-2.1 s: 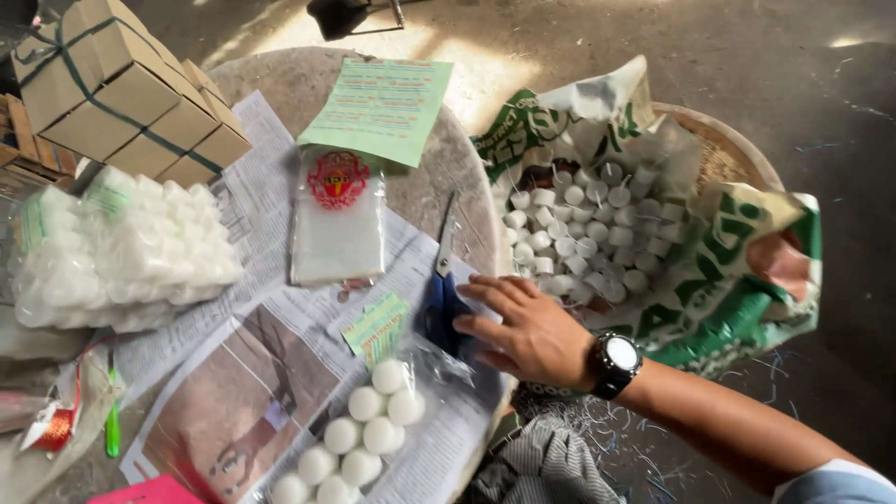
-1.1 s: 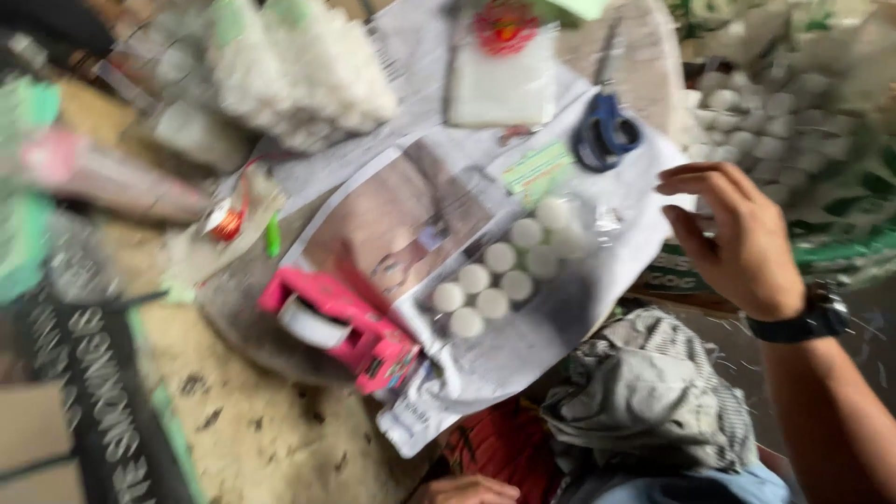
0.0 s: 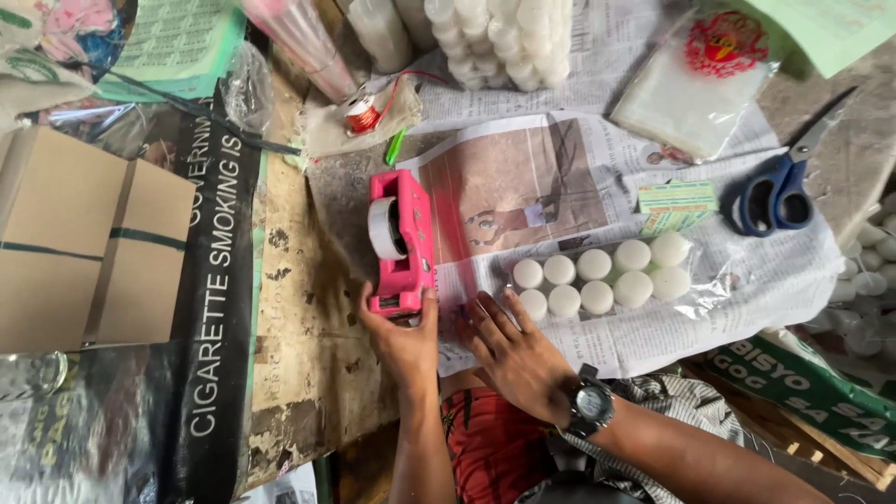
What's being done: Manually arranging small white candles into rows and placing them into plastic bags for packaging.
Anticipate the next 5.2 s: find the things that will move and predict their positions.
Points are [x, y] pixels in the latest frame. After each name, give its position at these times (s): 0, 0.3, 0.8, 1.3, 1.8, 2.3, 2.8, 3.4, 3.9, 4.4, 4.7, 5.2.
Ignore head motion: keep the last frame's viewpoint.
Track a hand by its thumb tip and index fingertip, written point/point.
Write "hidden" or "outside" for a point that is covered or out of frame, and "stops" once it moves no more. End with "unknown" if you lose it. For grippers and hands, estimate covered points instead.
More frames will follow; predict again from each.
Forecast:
pink tape dispenser: [400, 242] [376, 241] [413, 234] stops
small green paper label: [676, 196] [676, 196] [676, 196] [676, 196] [659, 185] [679, 174] [684, 187] stops
left hand: [431, 289]/[362, 285] [395, 290]/[353, 289] [459, 284]/[403, 271] [593, 432]/[566, 384] [509, 428]/[478, 394] [514, 414]/[505, 415] [517, 339]/[503, 330] [526, 364]/[516, 357] [524, 367]/[516, 367] [538, 365]/[529, 358] [544, 359]/[532, 360] [545, 360]/[532, 361]
right hand: [478, 368]/[467, 328] [467, 358]/[465, 312] [653, 299]/[664, 259] [720, 247]/[710, 228] [670, 229]/[663, 206] [686, 213]/[693, 178] [722, 320]/[727, 309] [674, 340]/[681, 339] [671, 342]/[677, 332] [666, 337]/[674, 333] [670, 346]/[675, 338] [668, 344]/[675, 331]

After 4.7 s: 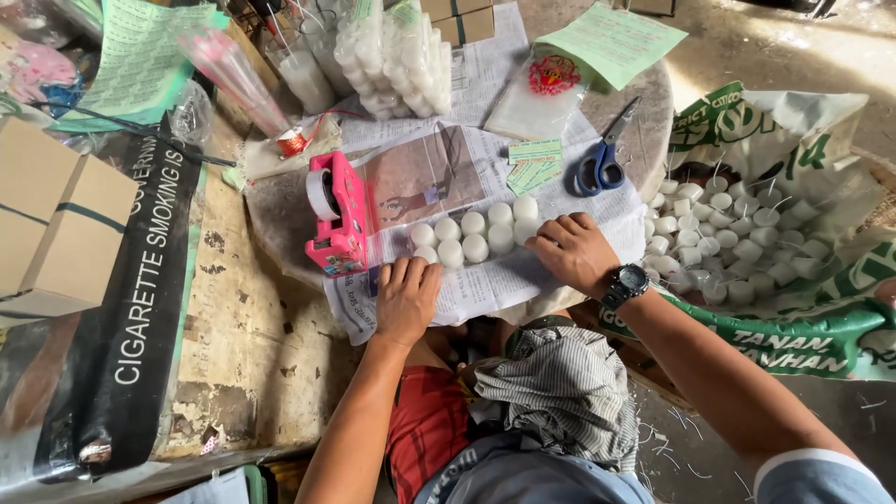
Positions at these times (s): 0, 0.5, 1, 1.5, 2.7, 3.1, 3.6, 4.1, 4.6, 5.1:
left hand: [440, 271]/[433, 276] [441, 270]/[432, 276] [431, 278]/[426, 279] [431, 278]/[427, 277] [425, 279]/[421, 281] [423, 276]/[416, 279] [378, 432]/[361, 427] [401, 359]/[386, 351] [443, 281]/[435, 274] [436, 269]/[437, 267]
right hand: [530, 246]/[536, 245] [529, 246]/[536, 241] [532, 252]/[537, 245] [539, 252]/[542, 245] [538, 250]/[542, 246] [537, 243]/[545, 241] [640, 304]/[639, 288] [585, 303]/[583, 284] [528, 254]/[527, 252] [520, 255]/[522, 242]

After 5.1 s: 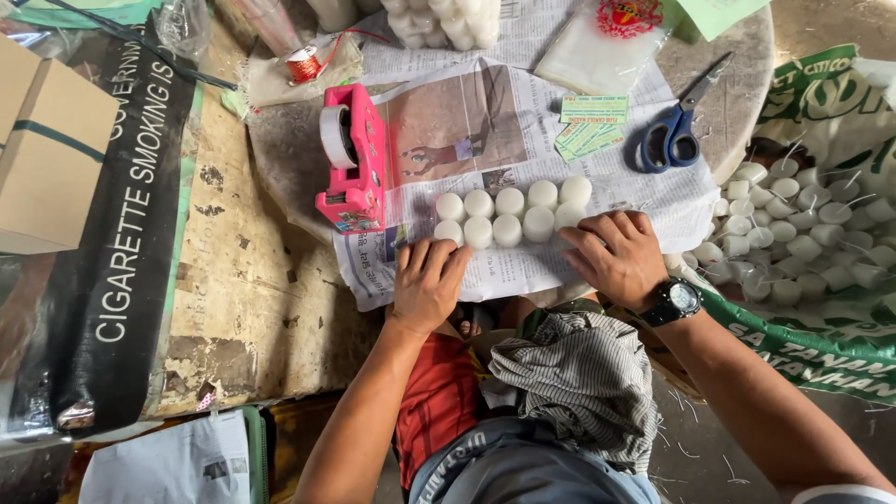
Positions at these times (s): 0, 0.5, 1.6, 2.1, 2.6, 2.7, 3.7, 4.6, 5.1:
left hand: [465, 257]/[466, 252] [460, 262]/[453, 256] [453, 255]/[449, 261] [466, 270]/[457, 251] [453, 259]/[449, 263] [454, 260]/[449, 263] [451, 256]/[435, 258] [449, 249]/[434, 254] [452, 248]/[439, 255]
right hand: [566, 252]/[568, 234] [580, 248]/[586, 236] [600, 232]/[596, 236] [592, 246]/[593, 240] [598, 241]/[590, 238] [600, 242]/[587, 236] [585, 247]/[587, 233] [590, 241]/[581, 212] [586, 247]/[583, 224]

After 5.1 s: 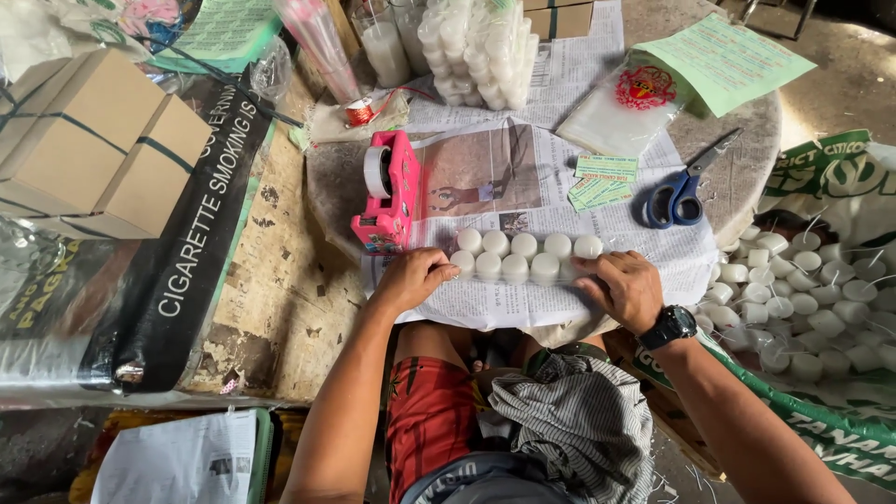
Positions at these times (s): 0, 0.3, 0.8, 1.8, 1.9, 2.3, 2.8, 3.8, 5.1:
left hand: [456, 271]/[445, 276] [458, 270]/[446, 272] [348, 197]/[344, 208] [364, 232]/[370, 234] [364, 236]/[368, 236] [347, 250]/[350, 248] [565, 283]/[568, 284] [571, 274]/[556, 266] [575, 283]/[573, 251]
right hand: [577, 283]/[577, 263] [578, 282]/[580, 266] [578, 278]/[581, 265] [572, 279]/[578, 265] [571, 280]/[577, 266] [578, 281]/[579, 268] [583, 275]/[578, 266] [584, 272]/[582, 266] [584, 274]/[580, 243]

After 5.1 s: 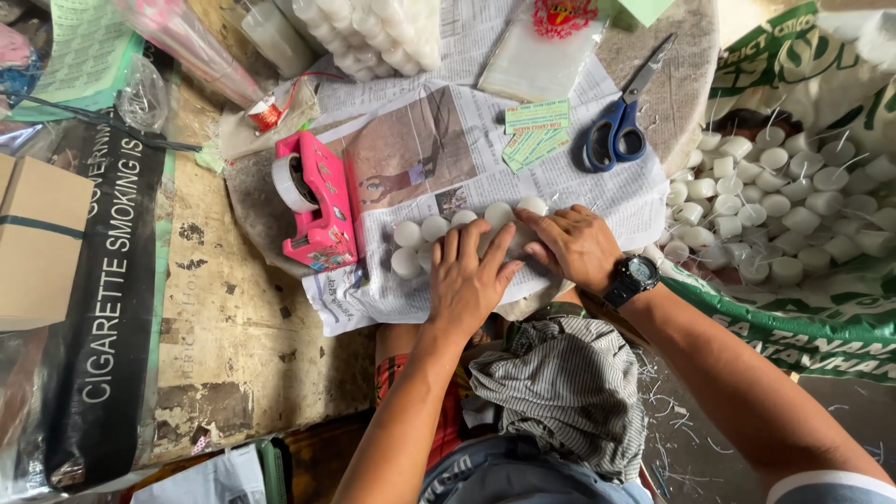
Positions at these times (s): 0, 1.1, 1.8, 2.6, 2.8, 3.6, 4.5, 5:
left hand: [520, 259]/[510, 225] [367, 410]/[368, 413] [403, 275]/[402, 277] [396, 275]/[396, 264] [394, 278]/[394, 265] [395, 264]/[383, 267] [400, 266]/[388, 268] [400, 268]/[394, 265]
right hand: [529, 246]/[520, 212] [525, 241]/[513, 211] [528, 249]/[513, 218] [524, 247]/[506, 216] [528, 248]/[508, 216] [533, 252]/[516, 215] [530, 240]/[511, 208] [419, 265]/[407, 245]

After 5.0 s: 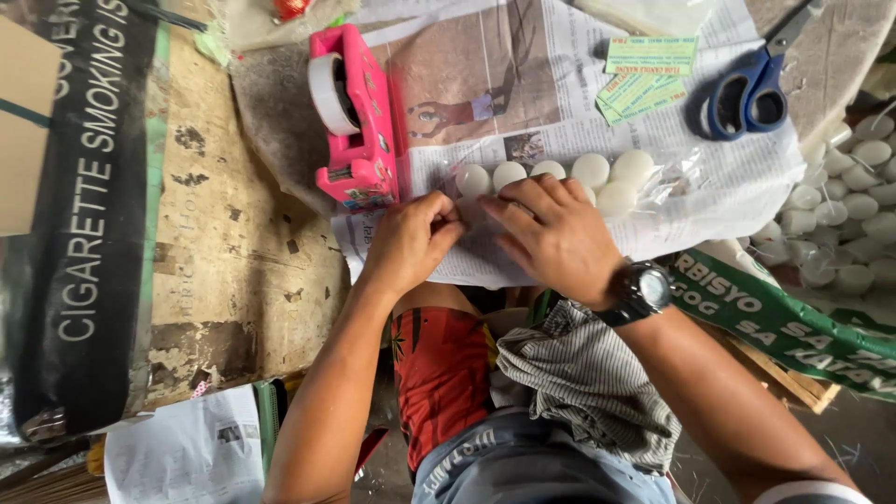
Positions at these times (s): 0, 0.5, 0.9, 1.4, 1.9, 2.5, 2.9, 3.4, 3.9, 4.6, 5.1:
clear plastic bag of ten white candles: [549, 185] [546, 191] [552, 192] [552, 203] [559, 209] [555, 209] [553, 207] [560, 204] [563, 201] [554, 197] [553, 204]
left hand: [462, 229]/[456, 224] [462, 229]/[455, 227] [460, 231]/[459, 227] [317, 171]/[292, 168] [327, 152]/[331, 152] [355, 207]/[356, 207] [339, 237]/[341, 238] [476, 253]/[481, 246] [483, 241]/[472, 227] [466, 223]/[456, 223] [434, 219]/[438, 205]
right hand: [495, 232]/[488, 206] [481, 229]/[490, 217] [486, 226]/[493, 225] [490, 232]/[494, 228] [494, 234]/[495, 234] [489, 237]/[493, 234] [489, 236]/[494, 232] [494, 233]/[500, 232] [494, 234]/[506, 235] [493, 235]/[500, 234] [488, 236]/[493, 232]

